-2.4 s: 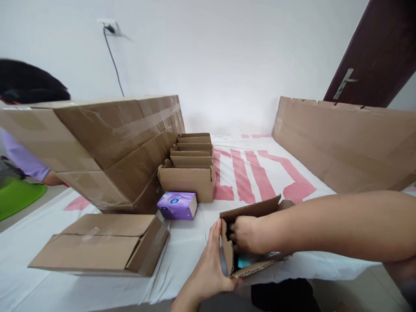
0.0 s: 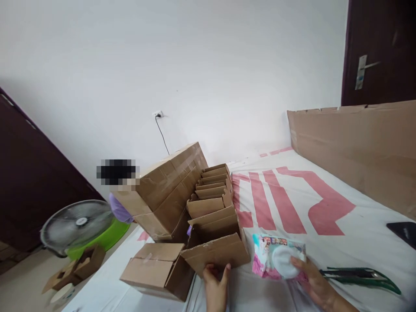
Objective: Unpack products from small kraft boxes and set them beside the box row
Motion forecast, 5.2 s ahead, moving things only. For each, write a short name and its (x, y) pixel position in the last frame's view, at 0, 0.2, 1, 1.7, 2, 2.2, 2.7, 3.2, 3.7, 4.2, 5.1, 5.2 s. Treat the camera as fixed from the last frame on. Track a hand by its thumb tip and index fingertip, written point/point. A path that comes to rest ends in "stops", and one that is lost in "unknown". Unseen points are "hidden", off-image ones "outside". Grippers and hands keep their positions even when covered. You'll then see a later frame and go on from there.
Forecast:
small kraft box: (215, 243) (214, 235) (210, 219) (212, 211) (206, 208) stops
blue and pink wet wipes pack: (278, 257) (277, 264) (271, 275) (269, 275) (255, 261) (233, 245) (208, 234) stops
small kraft box: (158, 270) (158, 270) (158, 270) (158, 270) (158, 270) (158, 270) (158, 270) (158, 270) (179, 273) (247, 269) (255, 271) (255, 271)
green utility knife: (361, 278) (361, 278) (361, 278) (361, 278) (361, 278) (361, 278) (361, 278) (361, 278) (361, 278) (361, 278) (233, 245) (231, 245)
left hand: (224, 262)/(213, 265) (222, 252)/(212, 255) (213, 232)/(207, 236) (225, 225)/(221, 223) (244, 290)/(248, 242) (218, 252)/(228, 229) (236, 236)/(243, 226) (226, 245)/(229, 228) (156, 259)/(157, 252) (221, 259)/(218, 255) (221, 265)/(226, 245) (220, 265)/(226, 245)
right hand: (291, 255)/(281, 248) (289, 261)/(280, 249) (284, 282)/(272, 253) (280, 281)/(272, 253) unknown

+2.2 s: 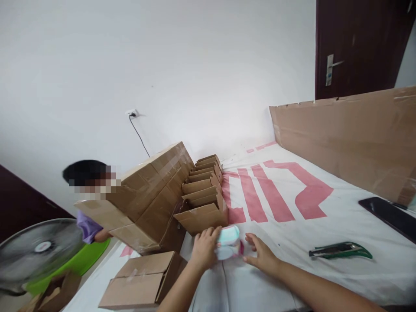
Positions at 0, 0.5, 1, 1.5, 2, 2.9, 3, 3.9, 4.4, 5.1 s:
blue and pink wet wipes pack: (228, 243) (200, 236) stops
small kraft box: (143, 281) (143, 281) (143, 281) (172, 283) (244, 264) (250, 265) (250, 264) (250, 261) (250, 262) (244, 264)
green utility knife: (341, 251) (341, 251) (341, 251) (341, 251) (341, 251) (230, 244) (228, 244) (310, 239) (325, 253) (325, 253)
left hand: (213, 253)/(221, 228) (229, 233)/(236, 222) (221, 245)/(222, 226) (142, 274)/(144, 266) (217, 260)/(213, 257) (216, 267)/(220, 244) (216, 266)/(221, 244) (212, 265)/(220, 245) (214, 269)/(219, 243) (215, 268)/(219, 244)
right hand: (244, 261)/(244, 237) (250, 259)/(245, 247) (250, 258)/(246, 248) (250, 263)/(245, 255) (296, 250)/(290, 244) (238, 240)/(231, 240) (235, 241)/(229, 242) (317, 243)/(307, 236) (273, 226)/(268, 224) (240, 249)/(239, 254)

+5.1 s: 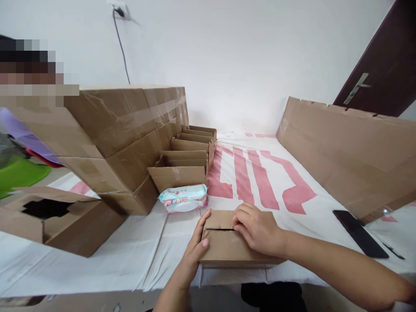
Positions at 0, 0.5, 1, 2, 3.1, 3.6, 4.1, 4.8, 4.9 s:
small kraft box: (239, 239) (241, 239) (243, 239) (240, 248) (233, 238) stops
left hand: (206, 236)/(209, 213) (205, 235)/(208, 211) (211, 252)/(211, 242) (225, 276)/(234, 271) (210, 257)/(205, 256) (211, 258)/(207, 255) (211, 259)/(209, 253) (215, 257)/(214, 254) (213, 258)/(215, 257)
right hand: (238, 224)/(236, 229) outside unknown

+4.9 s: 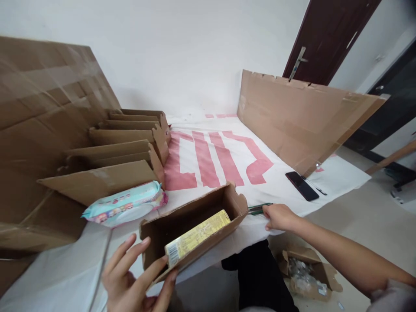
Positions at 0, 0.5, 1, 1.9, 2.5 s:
small kraft box: (194, 233) (200, 237) (202, 236) (211, 232) (211, 232)
yellow snack box: (198, 237) (189, 244) (189, 236) (155, 136) (285, 175)
left hand: (168, 265)/(167, 265) (162, 280)/(178, 271) (160, 283)/(176, 274) (152, 140)/(150, 133) (99, 264)/(114, 216)
right hand: (269, 228)/(267, 221) (218, 232)/(211, 224) (217, 224)/(202, 214) (177, 135)/(188, 119) (291, 167)/(274, 170)

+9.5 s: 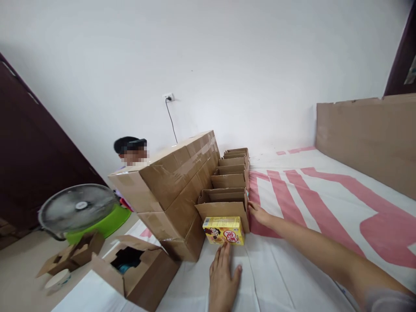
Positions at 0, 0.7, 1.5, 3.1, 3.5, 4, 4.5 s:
green utility knife: hidden outside outside outside outside outside (311, 261)
small kraft box: (136, 271) (136, 271) (151, 280) hidden (314, 291) (323, 297) (312, 296)
left hand: (233, 267)/(228, 245) (154, 263)/(126, 256) (169, 276)/(160, 270) unknown

